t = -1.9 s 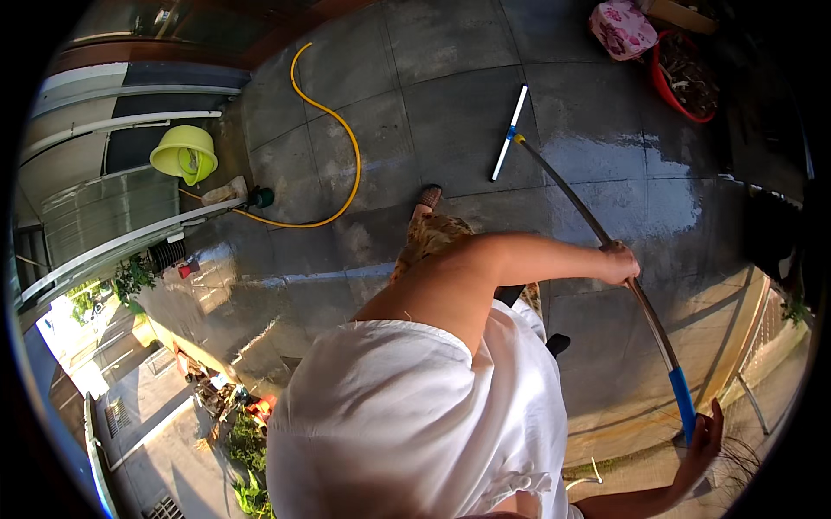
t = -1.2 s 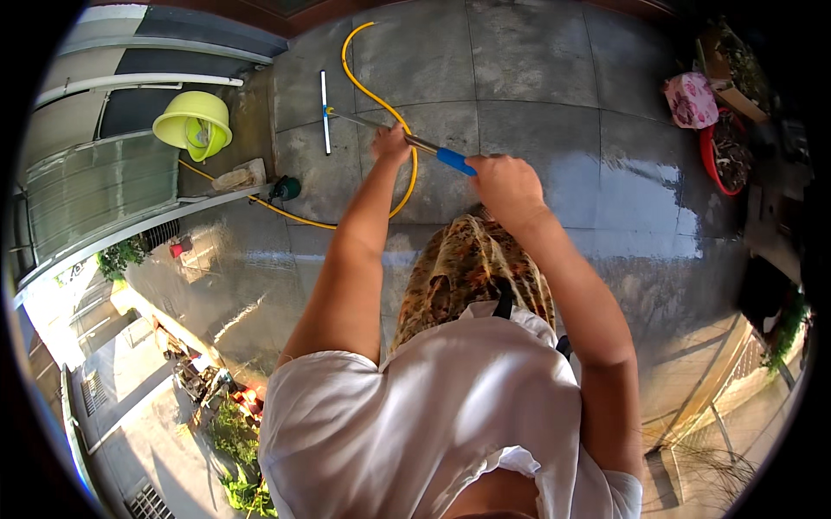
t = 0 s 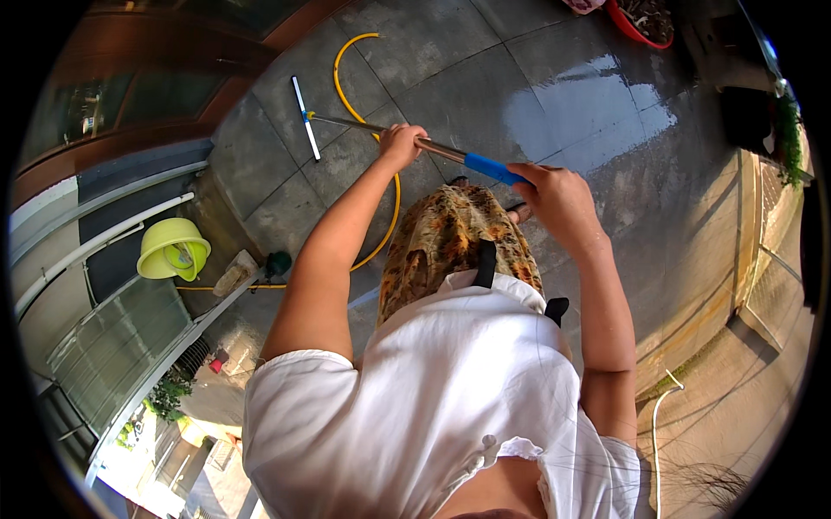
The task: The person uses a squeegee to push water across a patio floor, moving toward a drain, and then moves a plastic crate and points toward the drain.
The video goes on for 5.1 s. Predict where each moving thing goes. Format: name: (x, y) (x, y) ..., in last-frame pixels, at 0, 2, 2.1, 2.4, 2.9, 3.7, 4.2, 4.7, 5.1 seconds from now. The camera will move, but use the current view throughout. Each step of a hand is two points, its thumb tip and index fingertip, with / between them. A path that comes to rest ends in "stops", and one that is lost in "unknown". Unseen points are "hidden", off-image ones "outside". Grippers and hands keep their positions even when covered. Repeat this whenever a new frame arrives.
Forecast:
floor squeegee with metal pole and blue grip: (379, 130) (565, 191) (573, 184) (654, 187) (679, 184) (686, 310) (675, 246) (720, 202) (706, 299)
left hand: (417, 150)/(418, 141) (561, 200)/(562, 201) (568, 193)/(571, 193) (665, 220)/(662, 219) (663, 218)/(666, 216) (665, 340)/(667, 340) (645, 254)/(645, 253) (697, 217)/(698, 216) (680, 327)/(681, 330)
right hand: (522, 186)/(517, 170) (666, 269)/(667, 263) (676, 263)/(678, 257) (740, 301)/(742, 295) (724, 314)/(730, 305) (678, 414)/(681, 410) (696, 338)/(699, 331) (733, 297)/(735, 292) (705, 387)/(706, 386)

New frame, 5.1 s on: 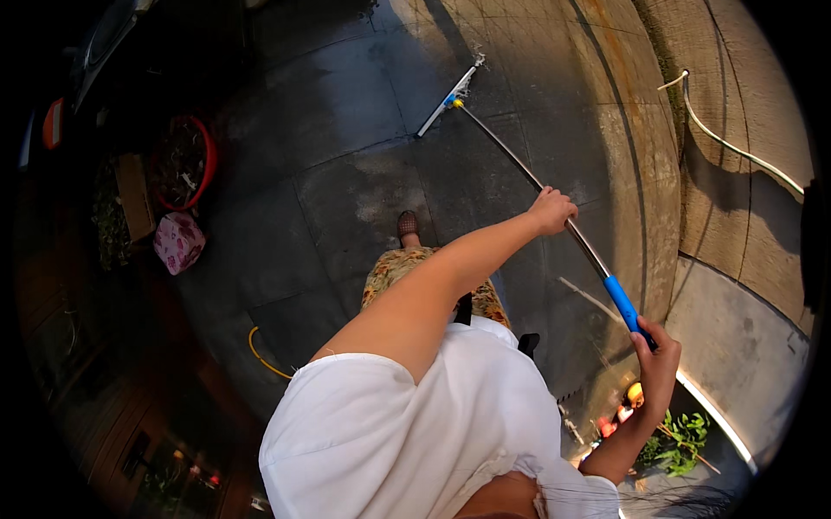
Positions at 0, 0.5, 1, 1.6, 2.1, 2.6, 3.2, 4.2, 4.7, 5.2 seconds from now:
floor squeegee with metal pole and blue grip: (534, 180) (521, 212) (543, 312) (574, 404) (608, 265) (577, 290) (392, 430) (477, 431) (456, 475) (546, 435)
left hand: (564, 224)/(572, 220) (518, 244)/(526, 237) (529, 327)/(532, 326) (545, 421)/(547, 419) (565, 274)/(571, 273) (531, 282)/(535, 283) (342, 419)/(343, 423) (433, 416)/(440, 421) (425, 454)/(426, 458) (521, 420)/(524, 420)
right hand: (636, 336)/(643, 320) (598, 353)/(604, 339) (579, 416)/(583, 409) (576, 476)/(584, 473) (613, 372)/(616, 370) (560, 390)/(563, 386) (306, 490)/(309, 489) (418, 471)/(419, 473) (443, 497)/(446, 496) (507, 467)/(510, 469)

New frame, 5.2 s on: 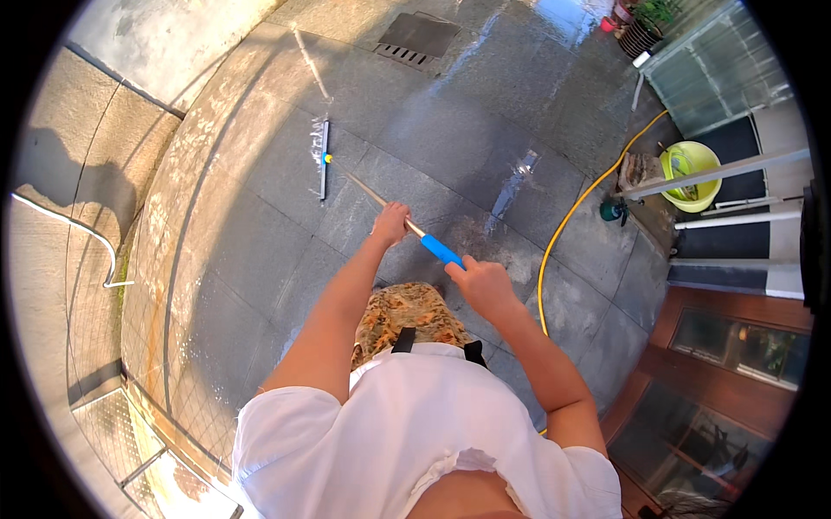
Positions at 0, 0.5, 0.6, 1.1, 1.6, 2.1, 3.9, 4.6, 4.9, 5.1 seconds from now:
floor squeegee with metal pole and blue grip: (382, 201) (417, 134) (421, 116) (249, 116) (222, 226) (228, 261) (153, 234) (154, 339) (143, 370) (143, 384)
left hand: (408, 227)/(405, 221) (471, 173)/(467, 167) (470, 159)/(465, 154) (302, 129)/(295, 132) (269, 212)/(265, 215) (274, 225)/(274, 223) (171, 214)/(169, 206) (164, 315)/(164, 313) (147, 351)/(144, 350) (148, 366)/(144, 364)
right hand: (462, 278)/(458, 275) (488, 206)/(481, 192) (445, 186)/(434, 174) (247, 146)/(241, 146) (255, 173)/(249, 167) (237, 168)/(234, 172) (147, 214)/(149, 208) (124, 301)/(127, 297) (135, 350)/(136, 348) (137, 366)/(137, 364)

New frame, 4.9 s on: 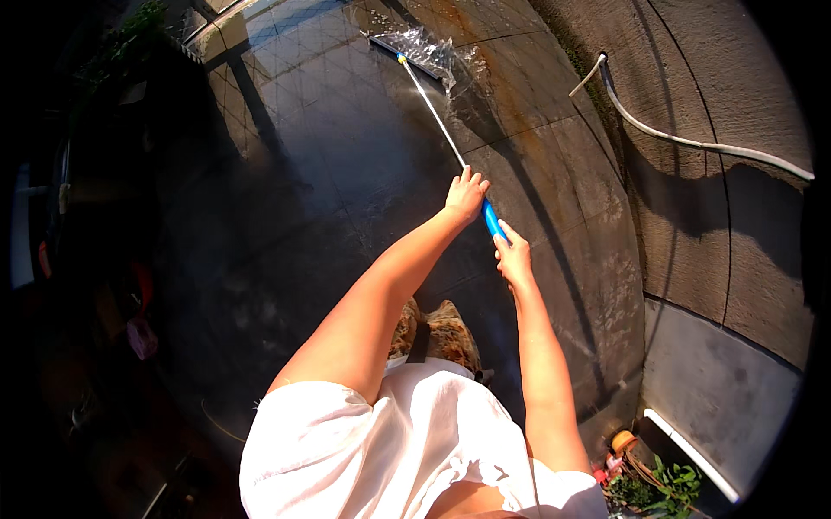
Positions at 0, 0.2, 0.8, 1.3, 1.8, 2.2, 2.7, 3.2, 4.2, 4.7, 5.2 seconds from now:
floor squeegee with metal pole and blue grip: (458, 157) (435, 141) (300, 156) (406, 77) (480, 83) (323, 19) (432, 33) (470, 113) (512, 302) (588, 285) (638, 333)
left hand: (479, 197)/(485, 184) (455, 190)/(465, 177) (330, 183)/(333, 174) (444, 119)/(450, 118) (498, 146)/(506, 146) (350, 52)/(346, 30) (444, 76)/(463, 68) (454, 181)/(463, 178) (465, 335)/(479, 342) (546, 304)/(549, 306) (591, 348)/(592, 347)
right hand: (494, 238)/(498, 222) (469, 224)/(474, 203) (400, 209)/(397, 204) (515, 147)/(510, 151) (513, 189)/(534, 183) (368, 34)/(373, 42) (445, 78)/(458, 89) (424, 203)/(452, 216) (452, 460)/(463, 454) (608, 429)/(607, 427) (628, 449)/(631, 448)

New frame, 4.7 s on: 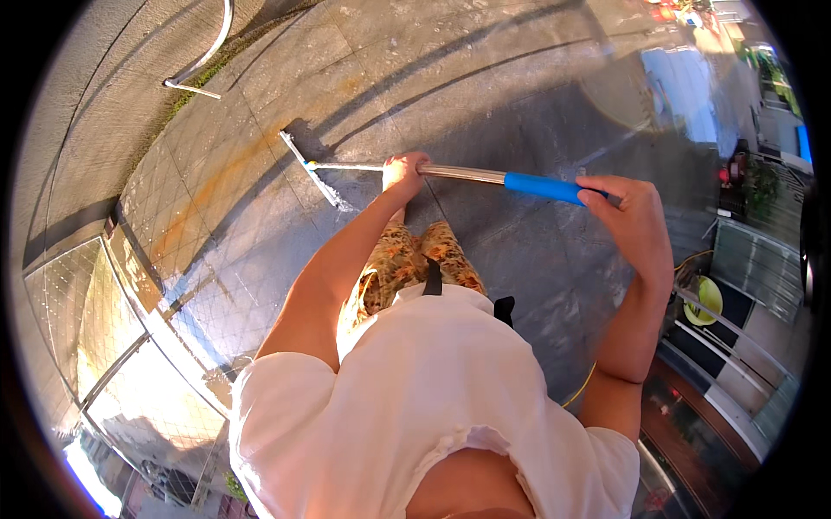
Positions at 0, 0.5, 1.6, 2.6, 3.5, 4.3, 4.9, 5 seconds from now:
floor squeegee with metal pole and blue grip: (382, 167) (453, 61) (626, 111) (665, 50) (703, 114) (715, 138) (709, 142) (703, 146)
left hand: (424, 168)/(427, 163) (484, 100)/(483, 95) (609, 136)/(610, 132) (653, 79)/(652, 76) (689, 128)/(690, 126) (702, 162)/(702, 161) (681, 153)/(681, 150) (672, 157)/(671, 154)
right hand: (585, 198)/(585, 183) (640, 155)/(642, 140) (719, 193)/(718, 186) (736, 120)/(735, 113) (757, 156)/(755, 155) (762, 188)/(760, 189) (743, 182)/(741, 183) (737, 180)/(734, 180)

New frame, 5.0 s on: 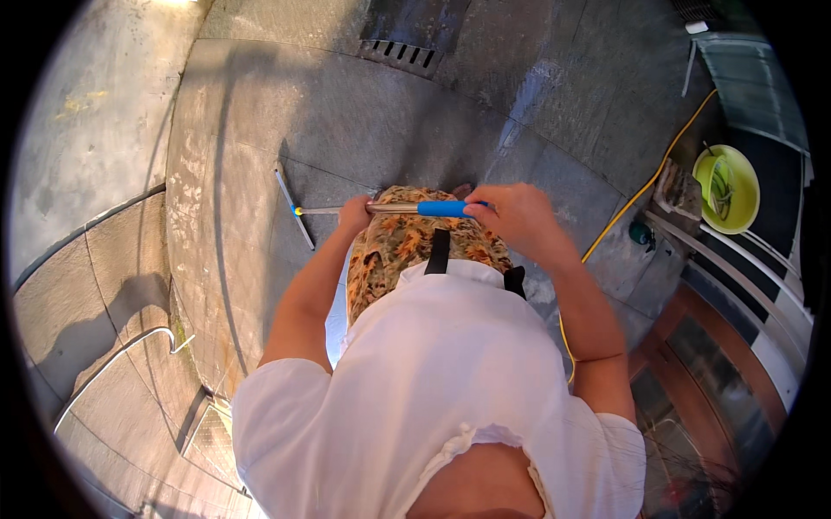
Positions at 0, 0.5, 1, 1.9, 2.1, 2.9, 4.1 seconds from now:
floor squeegee with metal pole and blue grip: (339, 210) (506, 111) (339, 90) outside outside outside hidden
left hand: (374, 211)/(375, 203) (543, 136)/(549, 122) (364, 111)/(359, 103) outside outside outside outside
right hand: (472, 209)/(476, 203) (725, 209)/(722, 203) (485, 78)/(484, 67) outside outside unknown

